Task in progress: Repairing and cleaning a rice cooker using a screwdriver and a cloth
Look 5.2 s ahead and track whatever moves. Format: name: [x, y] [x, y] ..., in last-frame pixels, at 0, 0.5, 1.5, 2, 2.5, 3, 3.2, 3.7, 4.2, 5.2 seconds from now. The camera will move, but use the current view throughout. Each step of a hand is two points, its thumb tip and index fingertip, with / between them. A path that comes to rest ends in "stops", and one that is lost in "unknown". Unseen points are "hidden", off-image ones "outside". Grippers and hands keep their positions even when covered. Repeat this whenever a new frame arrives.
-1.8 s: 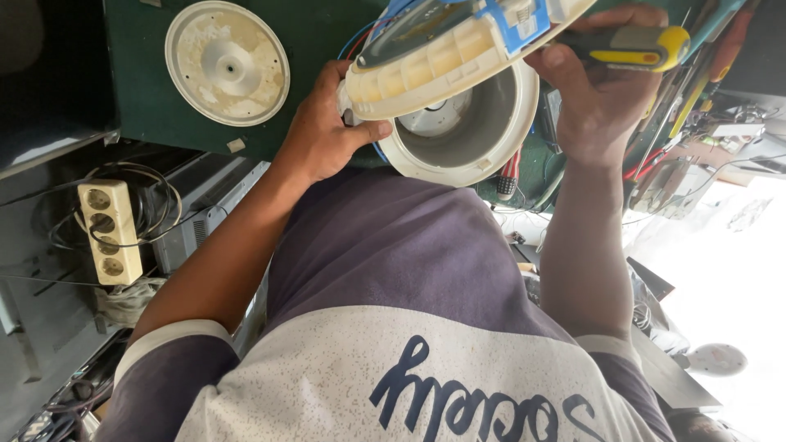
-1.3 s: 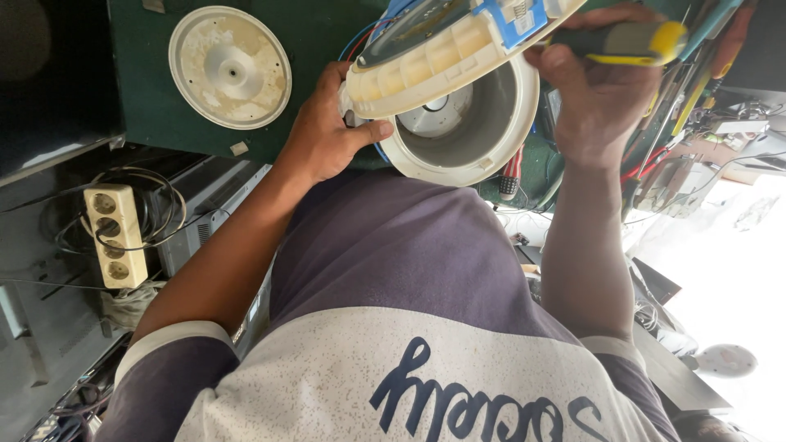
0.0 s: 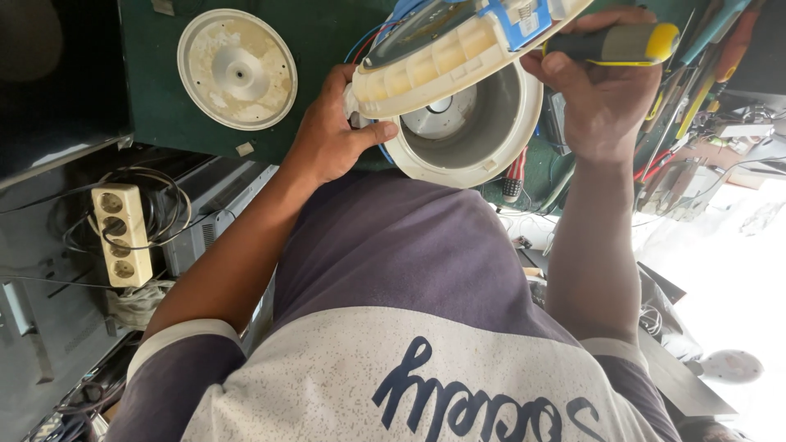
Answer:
long screwdriver with yellow and grey handle: [565, 47] [509, 130] [480, 185] [436, 170] [416, 171] [415, 162] [436, 176] [450, 180] [412, 174] [536, 72]
small white cleaning cloth: [351, 103] [351, 104] [360, 117] [352, 112] [345, 107] [345, 110] [348, 108] stops
right hand: [546, 52]/[580, 28] [489, 141]/[512, 120] [466, 196]/[470, 189] [416, 179]/[427, 170] [409, 179]/[409, 176] [402, 175]/[405, 166] [410, 175]/[421, 159] [419, 165]/[430, 161] [409, 179]/[400, 175] [486, 61]/[517, 76]

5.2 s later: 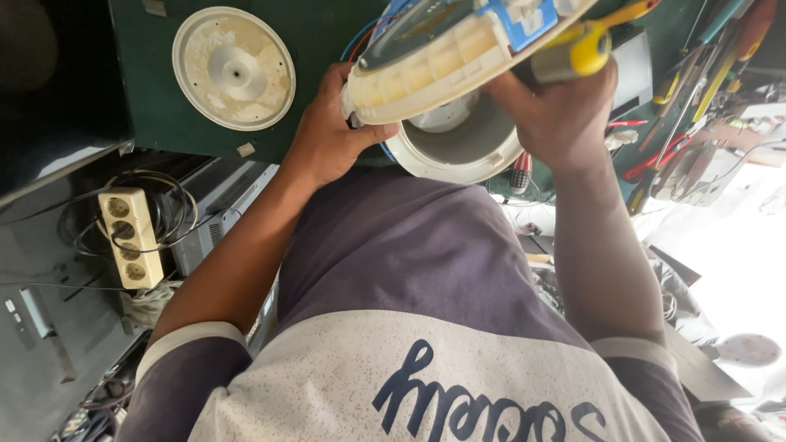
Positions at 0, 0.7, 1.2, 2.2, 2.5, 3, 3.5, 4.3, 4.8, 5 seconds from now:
long screwdriver with yellow and grey handle: [540, 66] [580, 11] [619, 0] [596, 36] [560, 63] [589, 46] [535, 85] [708, 180] [750, 248] [741, 226]
small white cleaning cloth: [348, 103] [346, 106] [347, 103] [346, 103] [346, 104] [345, 103] [346, 106] [367, 148] [433, 135] [448, 132]
left hand: [393, 129]/[363, 74] [392, 126]/[364, 70] [392, 126]/[363, 73] [391, 126]/[364, 72] [391, 128]/[363, 74] [389, 128]/[362, 74] [390, 127]/[360, 72] [366, 162]/[378, 126] [475, 125]/[478, 113] [443, 129]/[433, 128]
right hand: [487, 56]/[520, 71] [513, 15]/[574, 58] outside/[581, 47] [550, 14]/[572, 19] [511, 62]/[549, 42] [542, 29]/[588, 26] [492, 80]/[529, 69] outside/[774, 198] [690, 198]/[709, 212] [754, 230]/[748, 224]

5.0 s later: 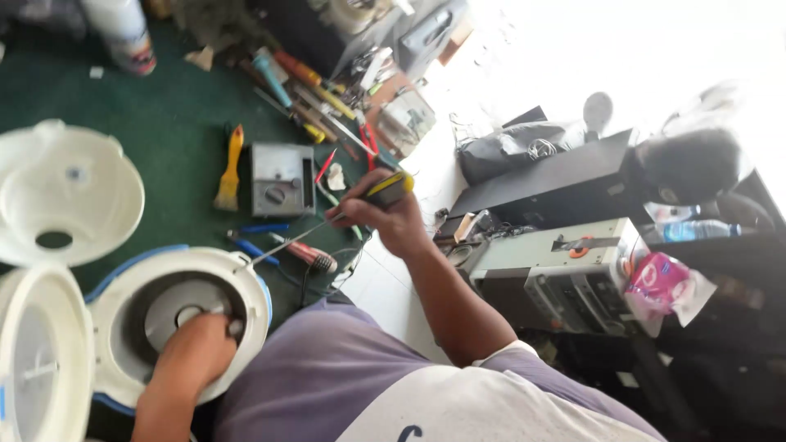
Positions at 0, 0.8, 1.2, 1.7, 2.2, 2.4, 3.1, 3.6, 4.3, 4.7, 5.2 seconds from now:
long screwdriver with yellow and grey handle: [334, 219] [370, 212] [356, 204] [259, 256] [191, 226] stops
small white cleaning cloth: [235, 328] [182, 322] [166, 328] [179, 347] [186, 371] [188, 278] [236, 321] [160, 323] hidden hidden hidden
left hand: [224, 336]/[227, 337] [182, 329]/[198, 309] [170, 341]/[167, 314] [178, 355]/[176, 342] [197, 370]/[194, 367] [173, 414]/[144, 395] [184, 412]/[144, 420] [182, 407]/[117, 426] [182, 401]/[110, 425] [188, 405]/[124, 420] [184, 406]/[129, 421]
right hand: [347, 207]/[351, 200] [382, 207]/[390, 197] [348, 214]/[362, 207] [258, 284]/[260, 286] [205, 374]/[187, 384] [213, 277]/[192, 286] [249, 314]/[239, 324] [175, 316]/[151, 321] [188, 329]/[176, 334] [185, 346]/[179, 340] [181, 322]/[175, 307]

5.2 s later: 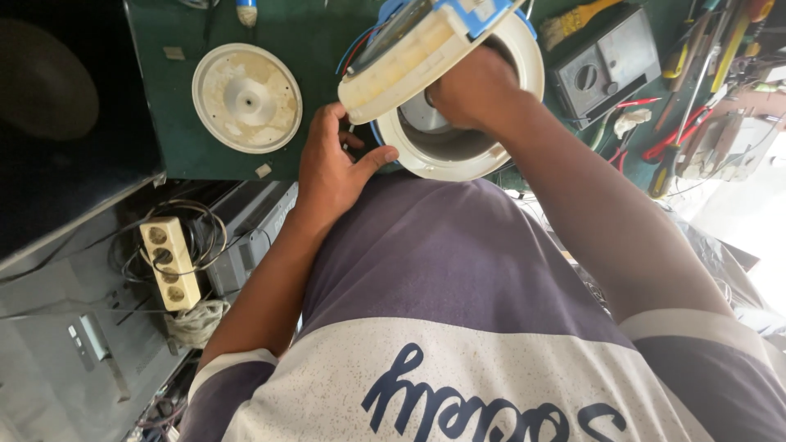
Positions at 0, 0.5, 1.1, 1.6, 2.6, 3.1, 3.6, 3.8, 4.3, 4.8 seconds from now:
small white cleaning cloth: hidden hidden hidden hidden hidden hidden hidden hidden [409, 114] [429, 140]
left hand: [395, 152]/[354, 112] [394, 152]/[354, 104] [403, 149]/[354, 106] [396, 150]/[347, 113] [398, 151]/[353, 106] [395, 149]/[358, 110] [397, 148]/[355, 112] [400, 148]/[356, 109] [397, 147]/[351, 97] [396, 149]/[355, 107]
right hand: [435, 83]/[437, 64] [439, 87]/[448, 71] [421, 82]/[424, 90] [436, 98]/[439, 109] [415, 110]/[424, 124] [446, 79]/[449, 104] [417, 116]/[423, 113] [439, 129]/[447, 140] [405, 95]/[399, 73] [459, 141]/[456, 150]

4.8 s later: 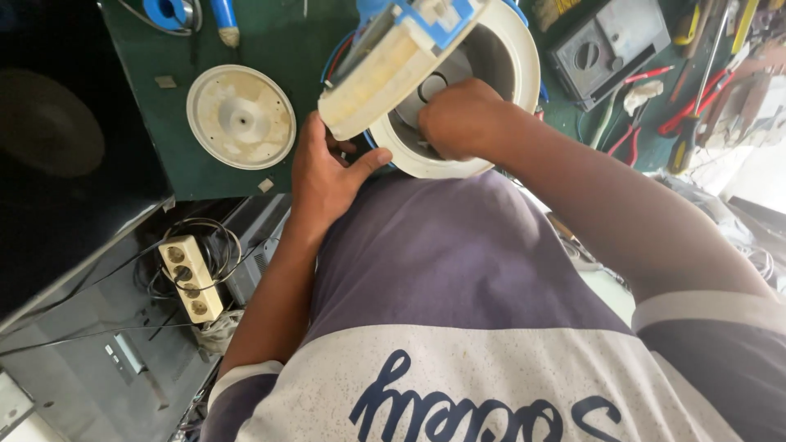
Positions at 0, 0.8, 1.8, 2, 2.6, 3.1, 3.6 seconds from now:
small white cleaning cloth: [424, 139] [494, 117] [411, 48] [375, 76] [396, 77] [424, 24] [526, 60]
left hand: [388, 154]/[343, 115] [388, 155]/[346, 121] [388, 154]/[347, 116] [389, 154]/[345, 114] [386, 156]/[337, 99] [386, 155]/[342, 112] [387, 156]/[344, 120]
right hand: [455, 137]/[453, 146] [488, 107]/[476, 118] [408, 57]/[411, 36] [395, 95]/[378, 88] [399, 87]/[379, 76] [444, 44]/[423, 39] [535, 80]/[517, 72]

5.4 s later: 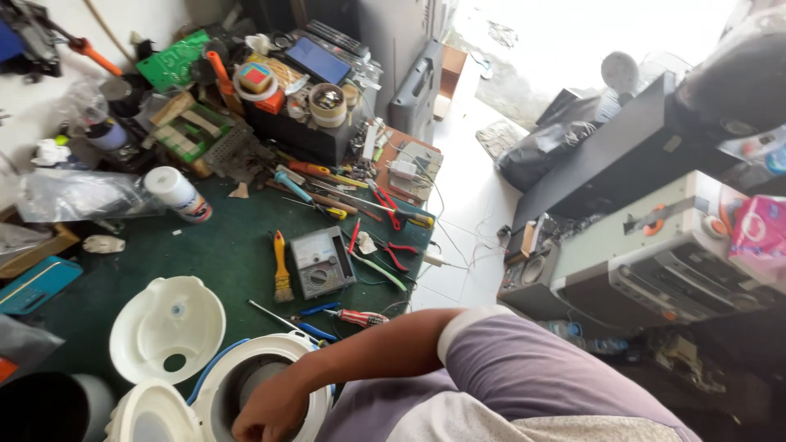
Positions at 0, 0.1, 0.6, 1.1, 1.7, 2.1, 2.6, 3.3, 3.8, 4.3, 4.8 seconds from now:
small white cleaning cloth: hidden [240, 437] outside outside outside outside [221, 413] [279, 435] [290, 436] hidden hidden
right hand: [270, 441]/outside [257, 419]/[250, 441] outside outside [282, 427]/[274, 416] outside/[230, 433] [244, 402]/[230, 403] [282, 420]/[279, 426] [302, 416]/[317, 400] [255, 386]/[239, 395] [286, 391]/[299, 386]

